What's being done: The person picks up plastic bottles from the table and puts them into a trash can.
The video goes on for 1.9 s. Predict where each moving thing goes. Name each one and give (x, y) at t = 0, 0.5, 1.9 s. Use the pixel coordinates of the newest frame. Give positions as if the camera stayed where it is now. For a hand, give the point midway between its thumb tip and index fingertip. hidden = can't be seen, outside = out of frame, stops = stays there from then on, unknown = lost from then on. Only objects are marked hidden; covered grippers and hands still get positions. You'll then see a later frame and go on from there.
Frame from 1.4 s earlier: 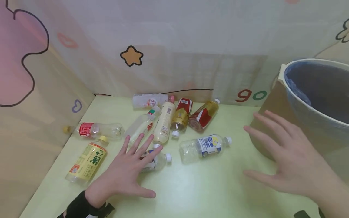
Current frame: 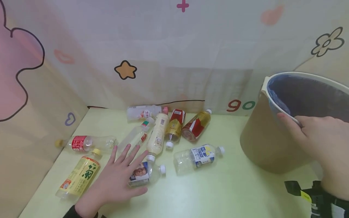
beige trash can with blue liner: (289, 120) (276, 114) (243, 112)
left hand: (151, 165) (147, 162) (147, 160)
right hand: (287, 124) (267, 125) (232, 131)

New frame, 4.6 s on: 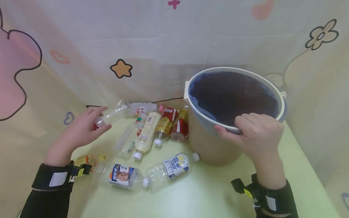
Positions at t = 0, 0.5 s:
clear bottle with red label and yellow cap: (105, 118) (181, 89)
left hand: (118, 117) (185, 87)

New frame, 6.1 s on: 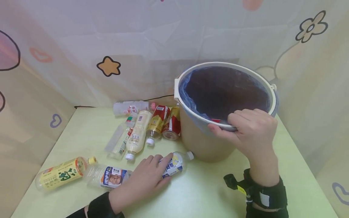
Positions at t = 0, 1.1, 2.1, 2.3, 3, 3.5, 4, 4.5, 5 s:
beige trash can with blue liner: (221, 108) (221, 109) (222, 110) (222, 110) (221, 113) stops
clear bottle with blue and white label: (170, 166) (140, 129) (209, 50) (225, 62) (229, 96) (226, 103) (225, 112) (224, 121) (224, 121)
left hand: (175, 162) (144, 123) (207, 55) (223, 64) (228, 95) (226, 104) (224, 106) (224, 104) (221, 100)

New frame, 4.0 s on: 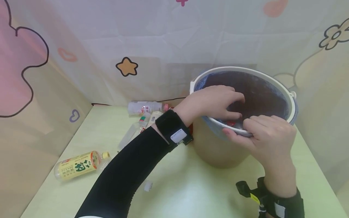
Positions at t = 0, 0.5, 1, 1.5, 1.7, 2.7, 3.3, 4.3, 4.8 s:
clear bottle with blue and white label: (240, 117) (239, 126) stops
clear bottle with blue and white label: (147, 186) (147, 186) (147, 186) (147, 186) (147, 186) (147, 186) (131, 176) (140, 173) (142, 172)
left hand: (238, 110) (239, 109) (236, 105) (230, 91) (219, 90) (150, 156) (141, 171) (149, 171) (152, 168)

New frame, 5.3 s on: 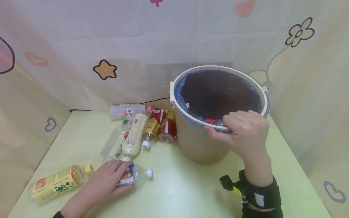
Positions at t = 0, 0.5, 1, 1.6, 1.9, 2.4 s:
clear bottle with blue and white label: (125, 176) (125, 177) (122, 165) (122, 136) (123, 115) (143, 82)
left hand: (139, 169) (138, 170) (135, 159) (133, 130) (134, 111) (152, 80)

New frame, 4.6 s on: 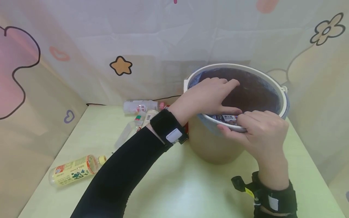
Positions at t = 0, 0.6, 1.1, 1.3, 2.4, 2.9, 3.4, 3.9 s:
yellow-label tea bottle: (75, 170) (75, 170) (75, 170) (75, 170) (75, 170) (75, 170) (80, 167) (83, 165)
left hand: (236, 100) (234, 102) (230, 95) (226, 88) (133, 130) (111, 151) (102, 158) (102, 159)

